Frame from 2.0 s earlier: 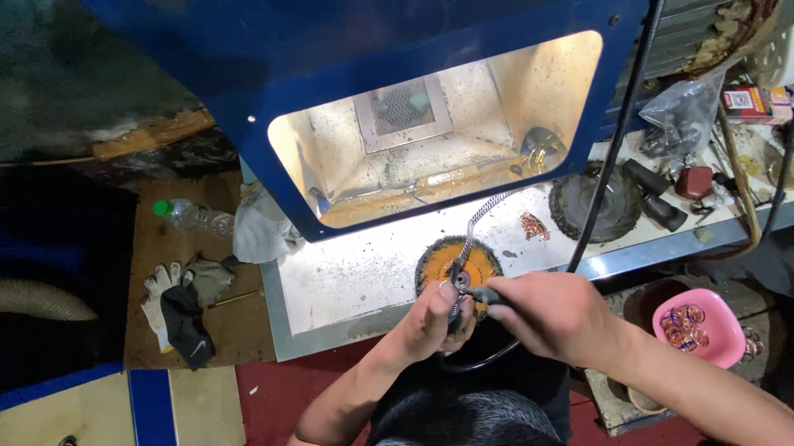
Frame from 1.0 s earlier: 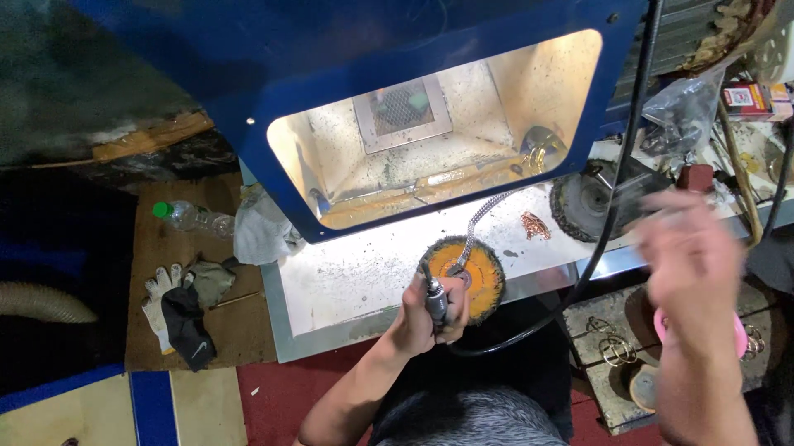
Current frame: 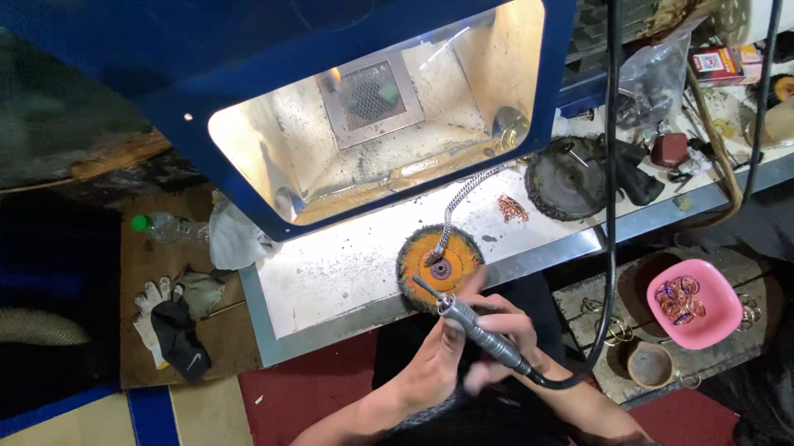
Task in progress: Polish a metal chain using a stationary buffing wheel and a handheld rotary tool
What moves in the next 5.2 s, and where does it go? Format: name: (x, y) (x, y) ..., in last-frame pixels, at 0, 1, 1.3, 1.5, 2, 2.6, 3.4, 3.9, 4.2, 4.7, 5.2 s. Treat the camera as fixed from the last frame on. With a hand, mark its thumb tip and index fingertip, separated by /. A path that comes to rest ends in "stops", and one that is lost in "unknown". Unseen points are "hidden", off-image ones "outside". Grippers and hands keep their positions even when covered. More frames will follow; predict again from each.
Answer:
gray rotary tool handpiece: (486, 338) (511, 256) (517, 262) (526, 262) (523, 266) (508, 277) (513, 276) (517, 278) (512, 275) (514, 279) (514, 290)
flat silver chain: (452, 209) (459, 191) (455, 192) (453, 192) (456, 191) (454, 191) stops
gray sandpaper strip: (424, 286) (453, 219) (457, 224) (462, 225) (464, 229) (451, 233) (469, 194) stops
left hand: (455, 329)/(495, 303) (434, 243)/(440, 228) (430, 240)/(437, 234) (427, 238)/(437, 230) (432, 238)/(442, 228) (430, 236)/(436, 227) (427, 235)/(434, 229) (429, 237)/(435, 231) (429, 239)/(434, 232) (423, 241)/(422, 224) (460, 266)/(462, 253)
right hand: (478, 391)/(494, 329) (491, 262)/(489, 233) (480, 257)/(497, 235) (491, 256)/(506, 240) (494, 261)/(506, 241) (473, 275)/(487, 249) (476, 272)/(489, 251) (481, 268)/(493, 248) (475, 268)/(488, 245) (480, 269)/(496, 247) (480, 293)/(502, 266)

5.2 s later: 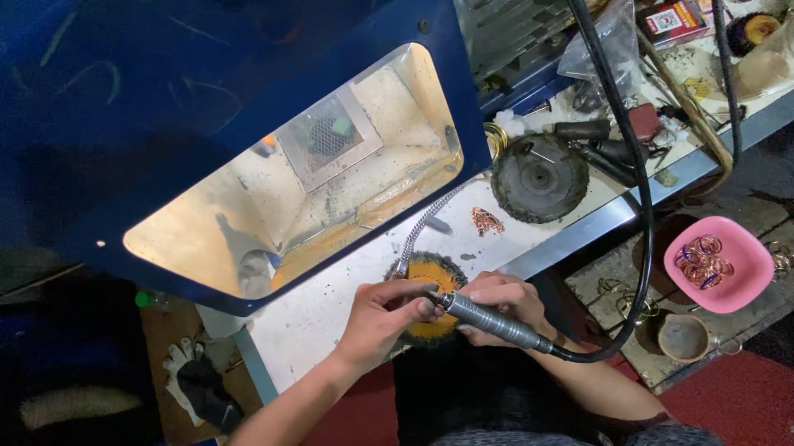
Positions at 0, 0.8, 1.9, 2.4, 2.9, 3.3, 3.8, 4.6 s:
thin metal mandrel bit: (429, 295) (429, 299) (426, 299) (424, 299) (426, 300) (426, 300) (424, 299) (362, 318)
right hand: (460, 330)/(475, 299) (459, 334)/(470, 302) (454, 330)/(463, 304) (448, 331)/(460, 306) (450, 330)/(459, 304) (453, 328)/(462, 305) (450, 327)/(456, 302) (446, 324)/(462, 295)

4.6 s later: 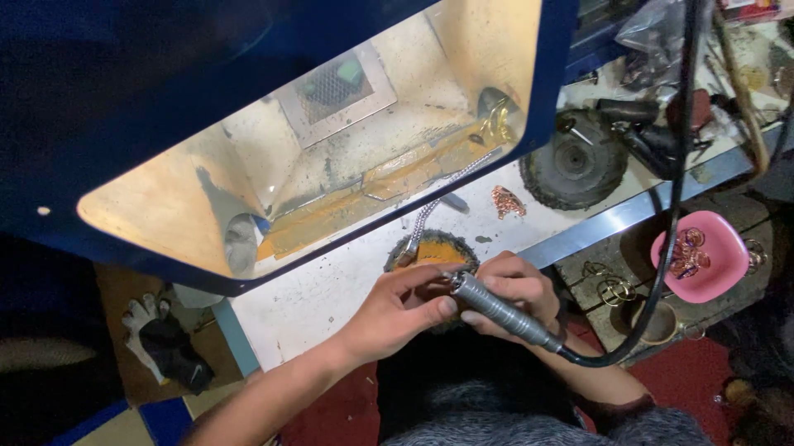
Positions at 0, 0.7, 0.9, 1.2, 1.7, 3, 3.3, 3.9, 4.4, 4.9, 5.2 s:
gray rotary tool handpiece: (501, 311) (350, 352) (359, 345) (372, 331) (373, 359) (391, 362) (390, 343) (378, 330) (383, 334) (402, 323) (407, 318)
black-handled chuck key: (646, 152) (646, 152) (646, 152) (667, 149) (631, 241) (435, 335) (453, 317) (446, 321) (449, 327) (447, 302) (456, 295)
thin metal mandrel bit: (375, 307) (295, 334) (316, 325) (332, 306) (347, 345) (377, 345) (369, 330) (355, 300) (366, 309) (392, 290) (399, 285)
left hand: (457, 304)/(462, 267) (305, 357)/(374, 339) (326, 357)/(377, 329) (338, 341)/(392, 319) (340, 355)/(393, 374) (376, 359)/(413, 374) (364, 359)/(417, 345) (349, 308)/(392, 344) (364, 321)/(402, 348) (383, 296)/(422, 335) (392, 298)/(426, 324)
right hand: (462, 314)/(487, 287) (548, 441)/(501, 396) (640, 233)/(641, 211) (649, 157)/(669, 139) (639, 260)/(646, 241) (450, 350)/(426, 325) (470, 343)/(444, 310) (440, 344)/(420, 314) (442, 350)/(420, 320) (442, 316)/(450, 307) (447, 318)/(435, 296)

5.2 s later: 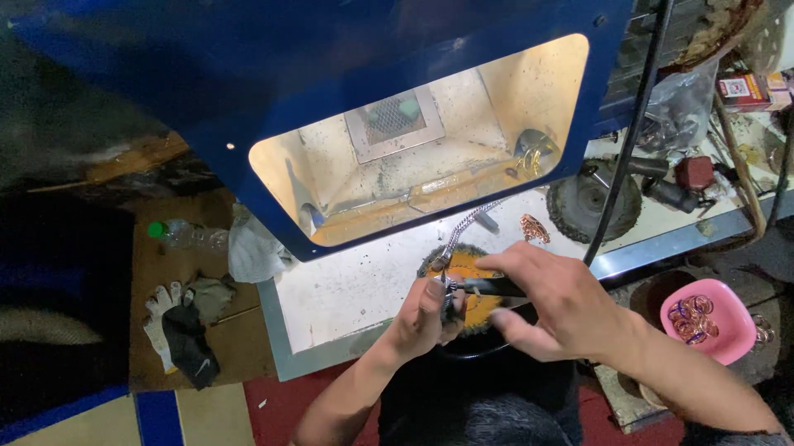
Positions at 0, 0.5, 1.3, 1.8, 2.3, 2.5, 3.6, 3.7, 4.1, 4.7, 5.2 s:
gray rotary tool handpiece: (447, 304) (462, 305) (439, 303) (447, 309) (458, 312) (460, 313) (492, 324) (482, 324) (454, 311) (581, 382) hidden
black-handled chuck key: (494, 286) (520, 266) (504, 296) (499, 307) (505, 315) (503, 307) (629, 289) (705, 261) (697, 210) (623, 387) hidden
thin metal mandrel bit: (443, 274) (460, 279) (432, 275) (441, 286) hidden hidden hidden hidden hidden hidden hidden
left hand: (439, 281)/(460, 315) (453, 281)/(470, 318) (427, 278)/(450, 324) (441, 292)/(453, 331) (458, 304)/(463, 335) (456, 304)/(463, 336) (495, 314)/(486, 346) (483, 313)/(482, 345) (450, 293)/(461, 327) (568, 386)/(571, 344) (491, 354)/(502, 343)
right hand: (488, 297)/(479, 278) (508, 266)/(500, 246) (520, 309)/(505, 286) (513, 314)/(499, 293) (505, 323)/(501, 301) (507, 318)/(500, 294) (582, 266)/(570, 261) (663, 228)/(653, 231) (672, 199)/(690, 209) (621, 406)/(580, 395) (610, 308)/(609, 301)

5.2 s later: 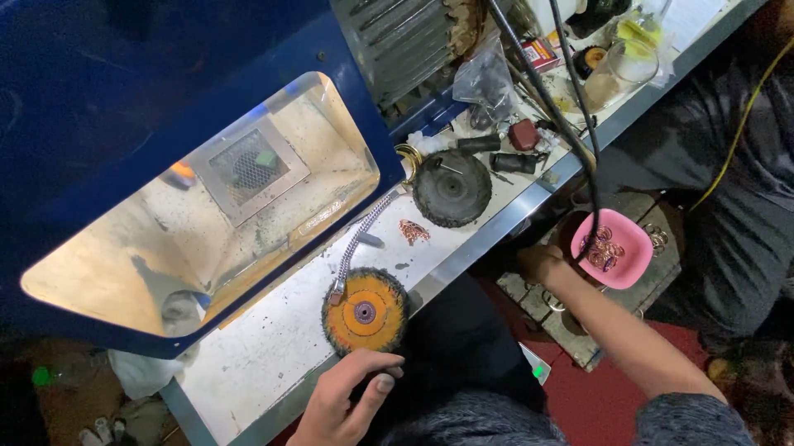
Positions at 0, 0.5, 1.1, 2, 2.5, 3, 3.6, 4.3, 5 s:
flat silver chain: (360, 233) (360, 233) (353, 251) (361, 250) stops
gray sandpaper strip: (370, 240) (370, 240) (370, 240) (375, 312) (373, 303) (369, 295) (362, 288) (361, 293) (362, 310)
left hand: (386, 375)/(399, 357) (312, 326)/(316, 309) (345, 294)/(332, 273) (349, 320)/(347, 289) (347, 310)/(337, 290) (335, 299)/(330, 283) (330, 296)/(326, 279) (331, 296)/(328, 282) (338, 308)/(340, 284)
right hand: (527, 270)/(526, 263) (520, 264)/(518, 257) (404, 221)/(414, 199) (373, 320)/(373, 305) (369, 305)/(375, 277) (378, 303)/(381, 281) (376, 289)/(383, 269) (372, 301)/(376, 286) (369, 314)/(366, 292)

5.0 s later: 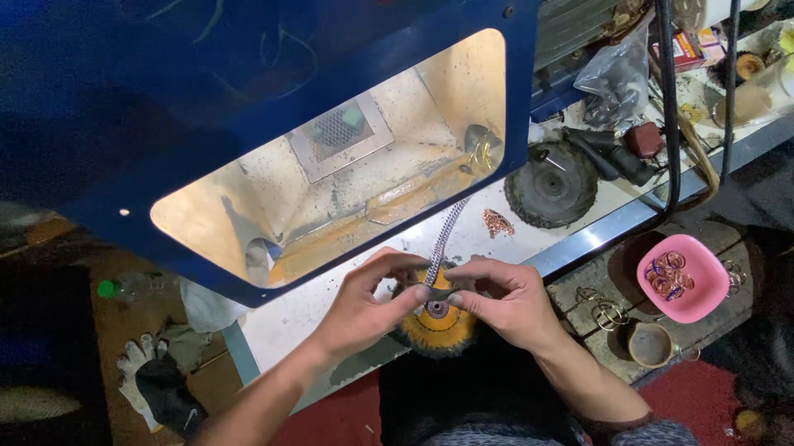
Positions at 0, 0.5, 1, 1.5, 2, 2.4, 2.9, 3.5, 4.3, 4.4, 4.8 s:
gray sandpaper strip: (437, 292) (437, 290) (438, 290) (432, 294) (435, 299) (429, 302) (421, 300) (421, 300) (420, 304) (426, 306) (436, 315)
left hand: (425, 289)/(429, 263) (425, 290)/(427, 278) (425, 286)/(425, 274) (437, 305)/(435, 280) (429, 302)/(438, 291) (431, 306)/(428, 299) (427, 304)/(422, 296) (429, 306)/(422, 297) (423, 303)/(429, 304) (431, 310)/(435, 307) (433, 318)/(441, 312)
right hand: (447, 299)/(448, 276) (443, 300)/(453, 287) (443, 300)/(446, 284) (443, 302)/(445, 277) (443, 297)/(441, 264) (433, 307)/(432, 297) (426, 310)/(425, 285) (434, 304)/(427, 286) (434, 337)/(436, 283) (427, 338)/(427, 285) (436, 329)/(430, 293)

